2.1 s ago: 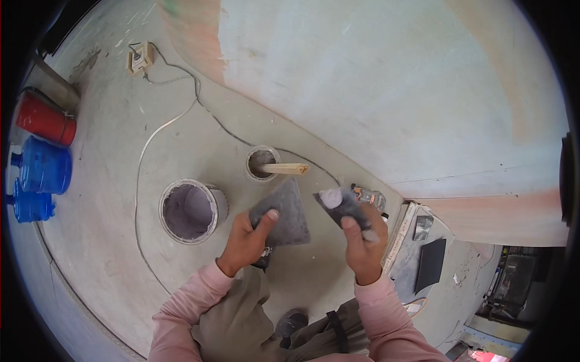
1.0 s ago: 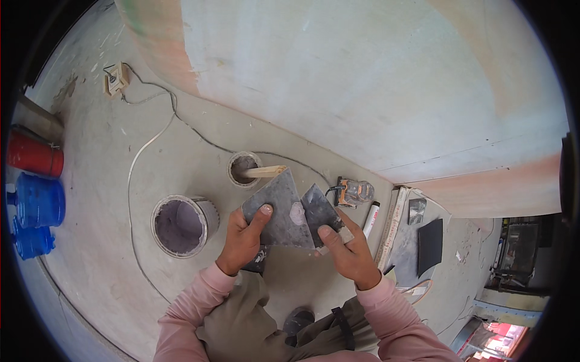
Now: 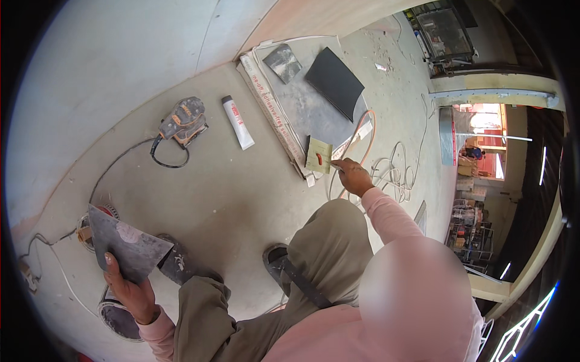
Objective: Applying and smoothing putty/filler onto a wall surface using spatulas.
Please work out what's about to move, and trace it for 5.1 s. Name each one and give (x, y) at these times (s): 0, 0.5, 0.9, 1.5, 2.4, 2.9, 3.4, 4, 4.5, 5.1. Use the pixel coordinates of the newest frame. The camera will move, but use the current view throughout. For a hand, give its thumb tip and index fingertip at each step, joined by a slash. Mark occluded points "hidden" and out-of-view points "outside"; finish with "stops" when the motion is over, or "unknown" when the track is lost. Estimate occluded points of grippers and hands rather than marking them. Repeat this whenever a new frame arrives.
wide gray metal putty blade: (127, 244) (130, 241) (131, 243) (133, 243) (133, 239) (133, 242) (132, 242) (146, 222) (119, 242) hidden
small dark putty scraper with pale grip: (335, 164) (329, 166) (329, 166) (333, 171) (325, 173) (314, 171) (320, 176) (261, 163) (137, 230) hidden
left hand: (105, 260)/(108, 240) (108, 256)/(112, 239) (110, 257)/(114, 242) (112, 258)/(117, 243) (111, 253)/(116, 237) (111, 256)/(116, 242) (109, 257)/(115, 243) (123, 232)/(129, 212) (108, 252)/(116, 230) unknown
right hand: (341, 172)/(334, 162) (337, 173)/(328, 165) (334, 171)/(328, 164) (337, 170)/(331, 167) (325, 171)/(325, 170) (315, 182)/(316, 168) (320, 177)/(316, 169) (272, 170)/(255, 151) (159, 250)/(125, 224) unknown

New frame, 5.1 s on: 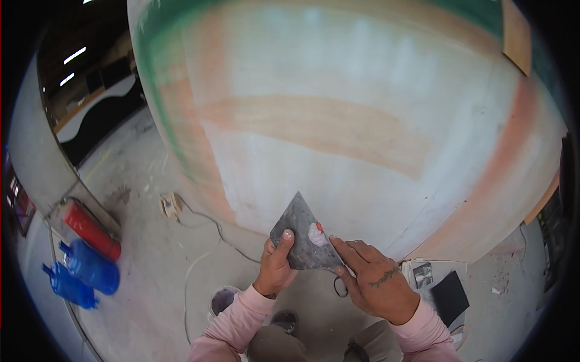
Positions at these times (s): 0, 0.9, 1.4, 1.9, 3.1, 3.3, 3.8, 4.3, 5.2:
wide gray metal putty blade: (303, 237) (370, 241) (377, 250) (369, 255) (374, 237) (373, 240) (367, 242) (371, 249) (368, 248)
small dark putty scraper with pale grip: (341, 257) (407, 258) (410, 254) (427, 266) (404, 263) (409, 254) (396, 266) (410, 250) (414, 251)
left hand: (286, 232)/(302, 222) (367, 246)/(361, 258) (378, 262)/(365, 266) (362, 251)/(360, 257) (372, 240)/(374, 255) (368, 241)/(370, 254) stops
right hand: (344, 270)/(337, 238) (413, 263)/(408, 254) (418, 258)/(414, 247) (422, 274)/(432, 259) (409, 288)/(399, 260) (418, 279)/(408, 254) (407, 282)/(392, 264) (416, 265)/(407, 251) (417, 276)/(401, 263)

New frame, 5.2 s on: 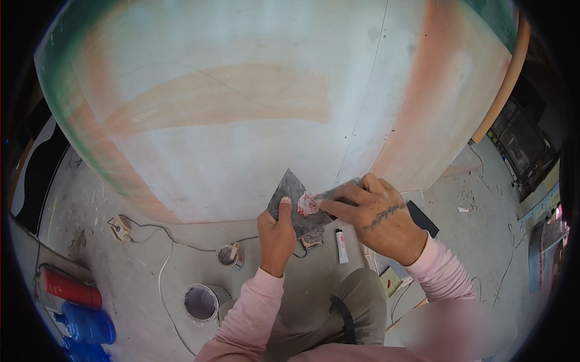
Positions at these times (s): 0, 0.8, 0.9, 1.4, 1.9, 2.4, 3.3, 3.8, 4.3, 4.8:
wide gray metal putty blade: (295, 204) (300, 200) (301, 200) (303, 203) (296, 202) (292, 201) (291, 202) (289, 198) (310, 206) (315, 208)
small dark putty scraper with pale grip: (341, 194) (340, 200) (341, 201) (342, 201) (346, 195) (340, 236) (338, 205) (359, 219) (348, 225) (351, 209)
left hand: (287, 198)/(296, 211) (295, 199)/(302, 212) (294, 201)/(300, 214) (299, 202)/(306, 212) (285, 200)/(295, 214) (272, 198)/(287, 190) (276, 201)/(290, 199) (269, 196)/(284, 202) (308, 214)/(311, 228) (316, 221)/(315, 231)
right hand: (353, 218)/(331, 210) (351, 216)/(332, 206) (355, 219)/(336, 210) (352, 221)/(330, 211) (369, 211)/(345, 195) (336, 241)/(327, 222) (338, 226)/(337, 203) (366, 231)/(364, 213) (354, 228)/(348, 222) (360, 209)/(353, 204)

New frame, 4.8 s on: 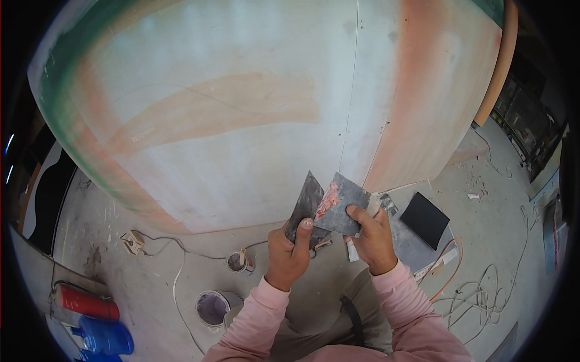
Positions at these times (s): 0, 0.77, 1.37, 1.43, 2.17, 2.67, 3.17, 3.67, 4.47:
wide gray metal putty blade: (307, 208) (305, 209) (305, 211) (303, 211) (311, 215) (301, 215) (301, 206) (295, 205) (293, 203)
small dark putty scraper with pale grip: (343, 206) (344, 220) (347, 229) (352, 236) (351, 212) (343, 225) (357, 212) (328, 217) (326, 214)
left hand: (308, 221)/(310, 232) (293, 207)/(308, 202) (290, 208)/(303, 205) (288, 206)/(302, 203) (310, 222)/(311, 238) (284, 214)/(297, 208) (289, 207)/(300, 215) (288, 207)/(299, 218) (288, 206)/(297, 214)
right hand: (352, 205)/(346, 202) (350, 231)/(339, 206) (347, 239)/(342, 216) (351, 242)/(345, 221) (358, 212)/(352, 207) (335, 233)/(331, 206) (361, 228)/(350, 203) (348, 235)/(323, 214) (345, 234)/(321, 214)

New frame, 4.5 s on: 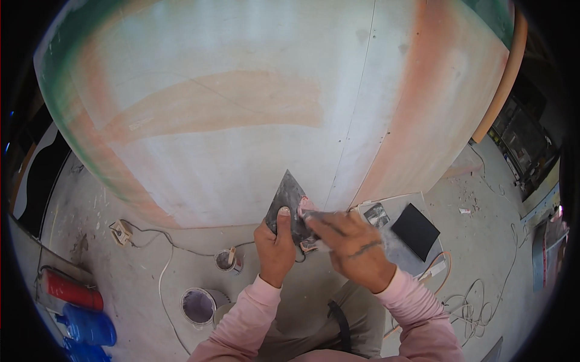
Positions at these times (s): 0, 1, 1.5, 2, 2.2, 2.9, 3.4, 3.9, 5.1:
wide gray metal putty blade: (290, 207) (287, 208) (285, 208) (283, 208) (282, 208) (293, 209) (287, 213) (284, 211) (304, 218)
small dark putty scraper with pale grip: (323, 220) (323, 212) (332, 201) (331, 198) (331, 206) (344, 199) (333, 204) (331, 224) (341, 220)
left hand: (285, 209)/(293, 218) (281, 211)/(290, 219) (278, 208)/(288, 213) (272, 210)/(284, 217) (272, 211)/(284, 220) (276, 208)/(290, 205) (266, 211)/(281, 199) (263, 209)/(276, 199) (303, 227)/(303, 239)
right hand: (340, 241)/(318, 220) (338, 237)/(318, 210) (343, 227)/(318, 214) (344, 221)/(321, 209) (347, 221)/(325, 209) (354, 217)/(338, 198) (339, 217)/(328, 192) (333, 239)/(322, 206) (350, 221)/(341, 215)

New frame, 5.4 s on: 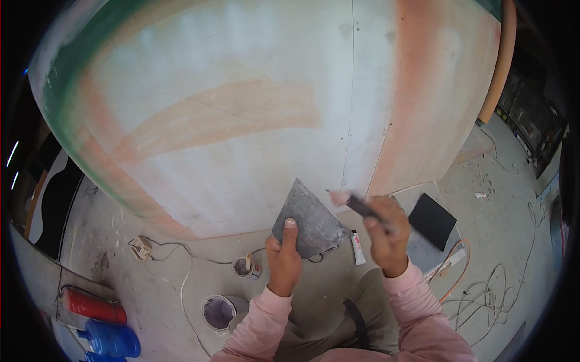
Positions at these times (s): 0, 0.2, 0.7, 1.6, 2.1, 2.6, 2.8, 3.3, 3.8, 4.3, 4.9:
wide gray metal putty blade: (306, 222) (304, 220) (291, 211) (311, 218) (299, 213) (324, 226) (308, 220) (308, 212) (295, 210) stops
small dark putty scraper with pale grip: (362, 207) (349, 229) (378, 222) (351, 230) (367, 237) (370, 204) (346, 233) (359, 224) (334, 221) (319, 225) (331, 221)
left hand: (290, 222)/(302, 231) (286, 218)/(300, 211) (275, 214)/(288, 214) (295, 213)/(308, 212) (288, 215)/(295, 225) (320, 229)/(320, 234) (293, 217)/(305, 217) (298, 212)/(306, 219) (289, 213)/(298, 223) (284, 211)/(295, 217) (286, 211)/(296, 218)
right hand: (362, 219)/(360, 200) (345, 236)/(338, 216) (375, 237)/(371, 227) (348, 235)/(344, 216) (373, 238)/(366, 230) (377, 215)/(371, 205) (341, 241)/(338, 216) (369, 239)/(358, 214) (356, 240)/(330, 214) (338, 240)/(321, 220) (351, 234)/(325, 215)

